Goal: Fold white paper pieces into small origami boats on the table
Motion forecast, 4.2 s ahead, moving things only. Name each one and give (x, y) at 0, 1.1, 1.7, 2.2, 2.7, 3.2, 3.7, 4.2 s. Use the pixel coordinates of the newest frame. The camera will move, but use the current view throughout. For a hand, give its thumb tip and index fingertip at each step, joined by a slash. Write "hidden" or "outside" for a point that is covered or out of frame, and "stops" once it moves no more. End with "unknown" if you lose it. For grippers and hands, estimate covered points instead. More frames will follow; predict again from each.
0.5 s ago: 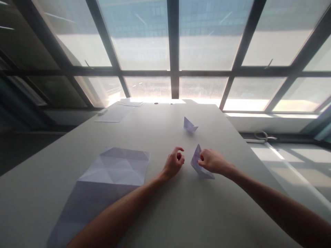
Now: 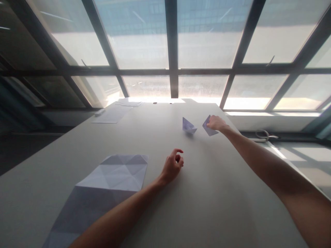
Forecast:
white paper boat: (209, 126) (202, 124) stops
left hand: (182, 159)/(184, 154) (179, 158)/(181, 154) (180, 159)/(182, 155) (179, 161)/(181, 158) (179, 167)/(182, 163) stops
right hand: (207, 126)/(210, 124) (190, 132)/(188, 130) (186, 131)/(187, 127) (188, 149)/(190, 147) (188, 142)/(187, 147) (187, 138)/(186, 141) stops

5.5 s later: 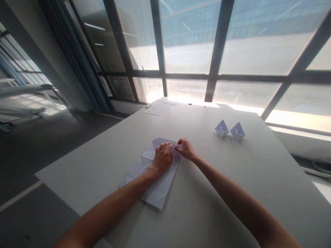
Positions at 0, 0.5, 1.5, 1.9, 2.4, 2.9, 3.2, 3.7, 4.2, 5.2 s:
creased white paper sheet: (160, 169) (171, 159) (239, 175) (240, 177) (239, 175) stops
left hand: (171, 152)/(175, 146) (167, 147)/(170, 140) (256, 166)/(254, 156) (253, 164)/(248, 151) (244, 157)/(237, 146) (248, 160)/(244, 150) (251, 164)/(247, 151) unknown
right hand: (177, 148)/(178, 145) (193, 138)/(194, 138) (263, 153)/(262, 146) (251, 157)/(248, 149) (262, 157)/(262, 149) (263, 157)/(263, 149) (264, 157)/(264, 149) (261, 160)/(254, 151) unknown

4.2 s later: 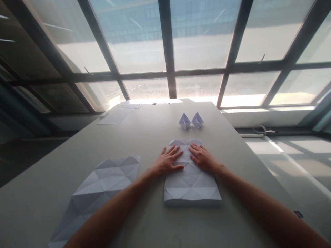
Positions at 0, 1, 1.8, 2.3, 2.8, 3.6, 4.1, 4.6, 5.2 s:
creased white paper sheet: (189, 169) (190, 169) (189, 167) (186, 163) (185, 155) (186, 153) (188, 161) stops
left hand: (184, 168)/(184, 151) (184, 167)/(184, 150) (183, 164)/(184, 151) (180, 159)/(183, 152) (176, 149)/(176, 152) (166, 144)/(163, 137) (187, 165)/(188, 151) (187, 164)/(184, 149) (185, 162)/(187, 151)

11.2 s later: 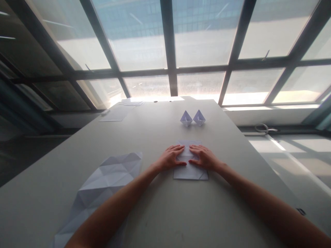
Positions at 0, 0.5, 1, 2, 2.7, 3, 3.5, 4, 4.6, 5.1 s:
left hand: (187, 165)/(187, 147) (184, 167)/(184, 146) (183, 153)/(184, 155) (187, 160)/(190, 149) (188, 161)/(186, 148) (188, 161)/(184, 147) (188, 163)/(189, 149) (187, 161)/(185, 147) (186, 159)/(179, 145) (182, 151)/(180, 144)
right hand: (190, 161)/(187, 149) (189, 167)/(188, 146) (193, 152)/(194, 154) (195, 152)/(195, 141) (196, 155)/(199, 145) (201, 151)/(202, 143) (193, 154)/(188, 145) (189, 159)/(188, 147) (202, 152)/(201, 142) (189, 166)/(186, 152)

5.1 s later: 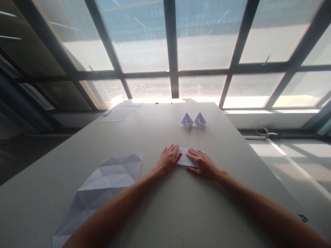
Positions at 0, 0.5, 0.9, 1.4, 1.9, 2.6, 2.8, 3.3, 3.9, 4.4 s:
left hand: (182, 154)/(180, 146) (175, 147)/(177, 145) (186, 161)/(188, 151) (188, 162)/(191, 158) (188, 163)/(186, 149) unknown
right hand: (189, 169)/(186, 154) (195, 152)/(196, 160) (200, 147)/(198, 149) (191, 161)/(187, 151) (193, 156)/(193, 146) (199, 151)/(199, 144) (199, 151)/(198, 144) (199, 150)/(197, 140) (191, 158)/(188, 162) (189, 163)/(185, 156)

